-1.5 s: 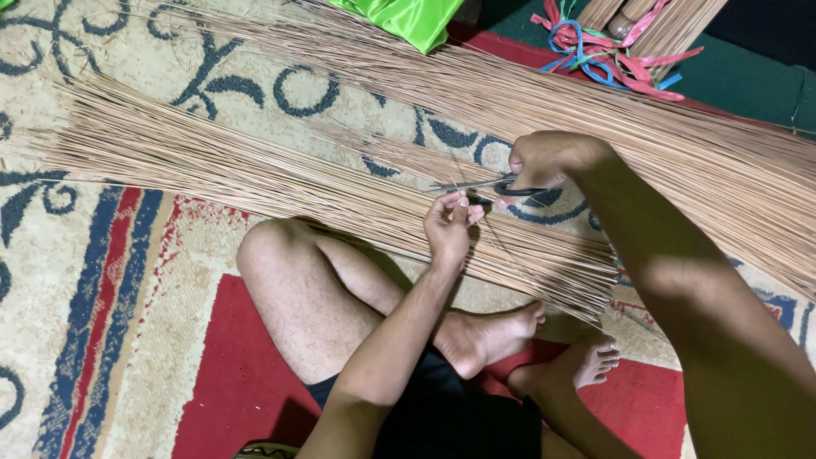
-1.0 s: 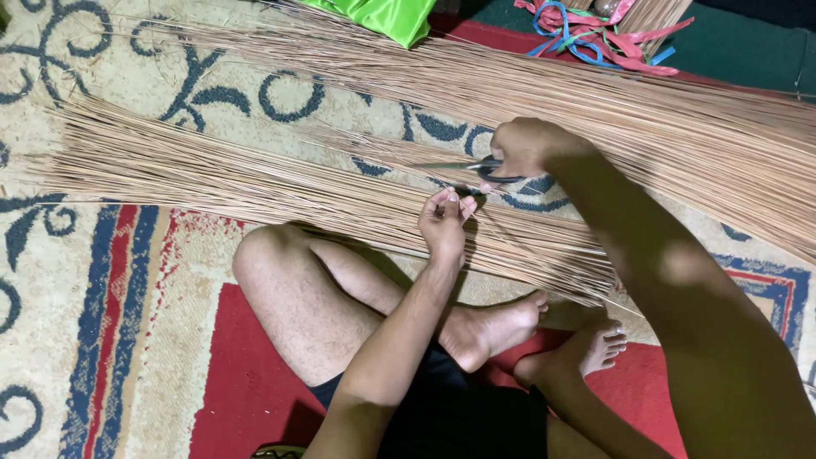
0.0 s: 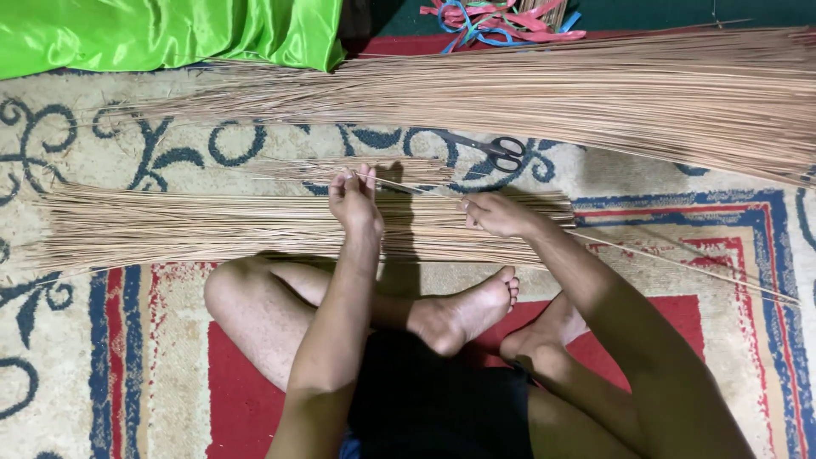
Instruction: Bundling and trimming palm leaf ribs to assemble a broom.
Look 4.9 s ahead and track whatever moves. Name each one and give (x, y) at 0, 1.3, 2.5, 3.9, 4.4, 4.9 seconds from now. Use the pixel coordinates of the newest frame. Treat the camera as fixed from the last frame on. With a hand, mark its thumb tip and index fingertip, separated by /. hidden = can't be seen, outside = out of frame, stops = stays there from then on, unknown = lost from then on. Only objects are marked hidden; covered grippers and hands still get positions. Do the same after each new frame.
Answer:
a few thin palm leaf ribs: (570, 232) (528, 228) hidden hidden hidden hidden
left hand: (348, 175)/(346, 173) (343, 211)/(338, 202) (348, 231)/(349, 228) (351, 235)/(346, 225) (368, 240)/(358, 216) (392, 205)/(378, 202)
right hand: (466, 205)/(463, 218) (498, 227)/(492, 225) (472, 234)/(471, 232) (485, 233)/(483, 223) (482, 239)/(489, 216) (456, 216)/(460, 195)

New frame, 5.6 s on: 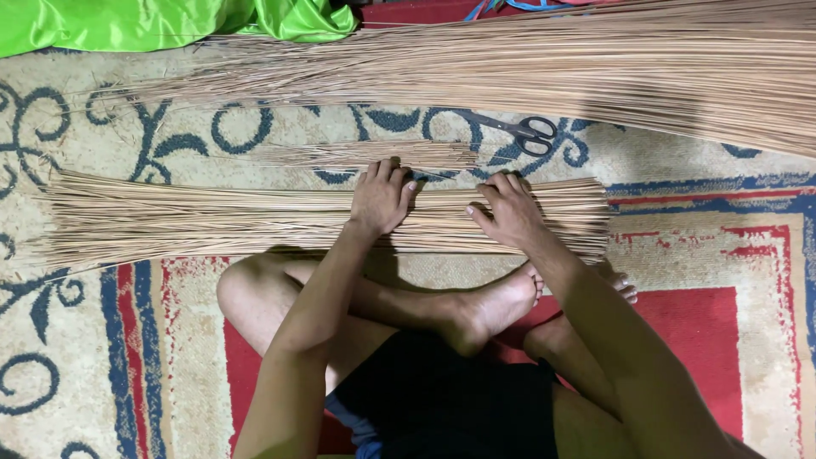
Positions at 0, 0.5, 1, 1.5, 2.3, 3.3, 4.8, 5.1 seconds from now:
a few thin palm leaf ribs: hidden hidden hidden hidden (435, 193) (459, 200) (465, 203) (473, 199)
left hand: (415, 185)/(405, 174) (406, 130)/(397, 129) (389, 81)/(389, 77) (385, 73)/(387, 72) (410, 222)/(419, 203) (448, 213)/(446, 213) (456, 216)/(456, 215) (439, 209)/(442, 210)
right hand: (472, 210)/(479, 189) (475, 172)/(484, 165) (461, 157)/(467, 153) (467, 161)/(472, 159) (446, 205)/(444, 199) (471, 214)/(470, 208) (471, 219)/(471, 217) (523, 216)/(516, 211)

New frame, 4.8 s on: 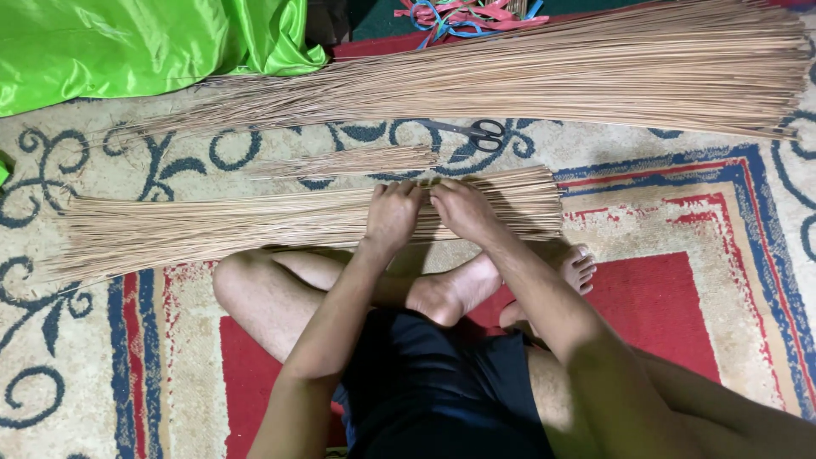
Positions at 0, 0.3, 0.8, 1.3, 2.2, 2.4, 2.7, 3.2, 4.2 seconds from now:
a few thin palm leaf ribs: (426, 186) (433, 184) (456, 185) (454, 189) (446, 176) (445, 170) (446, 169) (444, 169) (437, 166)
left hand: (418, 197)/(419, 197) (404, 194)/(407, 195) (441, 194)/(440, 195) (440, 202)/(438, 201) (426, 183)/(427, 182) (424, 176)/(427, 175) (425, 175)/(427, 175) (421, 175)/(422, 177) (419, 171)/(415, 178)
right hand: (432, 200)/(433, 199) (478, 195)/(473, 193) (549, 189)/(546, 189) (543, 196)/(540, 196) (565, 157)/(565, 146) (558, 140)/(567, 129) (556, 139)/(577, 121) (561, 137)/(577, 121) (560, 143)/(572, 130)

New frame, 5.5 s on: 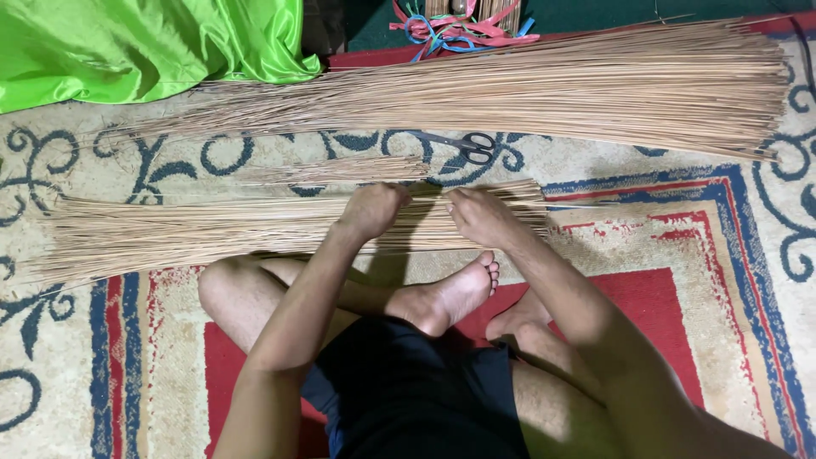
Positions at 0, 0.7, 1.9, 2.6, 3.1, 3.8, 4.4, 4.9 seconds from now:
black-handled scissors: (459, 144) (459, 144) (459, 144) (459, 144) (459, 144) (459, 144) (462, 149) (474, 156)
a few thin palm leaf ribs: (436, 196) (454, 197) (506, 214) (520, 217) (540, 233) (537, 222) (523, 218) (508, 217)
left hand: (396, 207)/(401, 212) (382, 212)/(387, 211) (399, 221)/(407, 216) (405, 226)/(413, 223) (390, 226)/(398, 225) (389, 193)/(390, 181) (383, 201)/(383, 189) (394, 189)/(391, 178)
right hand: (452, 211)/(446, 205) (469, 207)/(466, 203) (443, 219)/(440, 217) (437, 228)/(430, 224) (426, 225)/(424, 228) (417, 203)/(418, 209) (474, 164)/(480, 151) (488, 177)/(499, 163)

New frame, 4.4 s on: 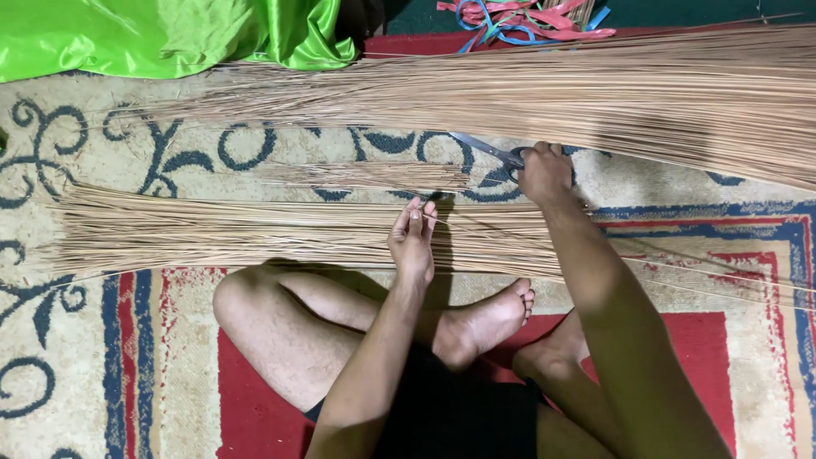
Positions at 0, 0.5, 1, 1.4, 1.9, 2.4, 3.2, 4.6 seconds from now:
black-handled scissors: (505, 156) (522, 182) (490, 185) (467, 187) (463, 188) (456, 189) (506, 159) (503, 162)
a few thin palm leaf ribs: (571, 251) (554, 250) (531, 271) (524, 274) (521, 275) (527, 279) (571, 268) (565, 246)
left hand: (414, 214)/(414, 200) (428, 202)/(424, 189) (444, 205)/(441, 195) (449, 207)/(446, 196) (448, 207)/(447, 196) (442, 212)/(440, 203) (423, 215)/(422, 207) (410, 231)/(426, 222)
right hand: (517, 175)/(525, 160) (541, 210)/(554, 192) (501, 210)/(526, 190) (483, 208)/(515, 187) (480, 208)/(504, 192) (473, 208)/(491, 184) (528, 177)/(526, 164) (500, 248)/(489, 242)

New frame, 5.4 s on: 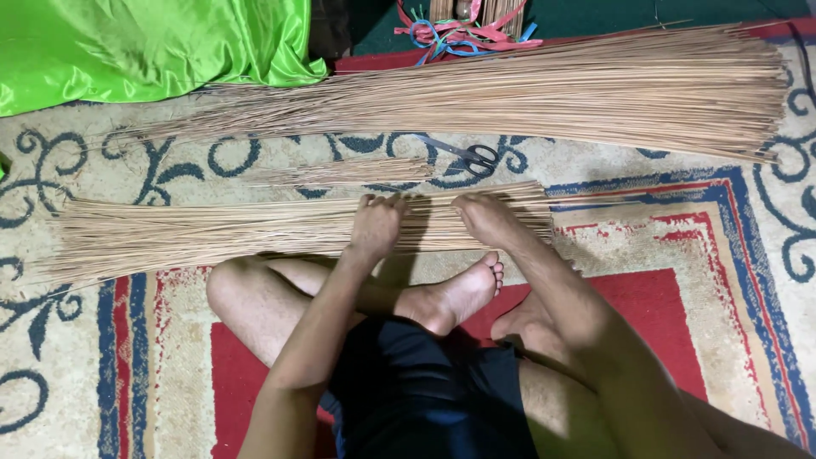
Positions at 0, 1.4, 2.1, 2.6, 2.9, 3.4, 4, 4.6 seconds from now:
left hand: (392, 220)/(400, 215) (383, 220)/(381, 216) (406, 231)/(397, 204) (377, 201)/(365, 198) (370, 195)/(362, 194) (377, 190)/(374, 184) (391, 184)/(385, 184) (389, 188)/(382, 188)
right hand: (462, 215)/(454, 214) (474, 212)/(471, 209) (535, 195)/(555, 194) (488, 188)/(496, 170) (437, 193)/(439, 181) (405, 194)/(409, 184) (422, 141)/(424, 135) (409, 138)/(411, 134)

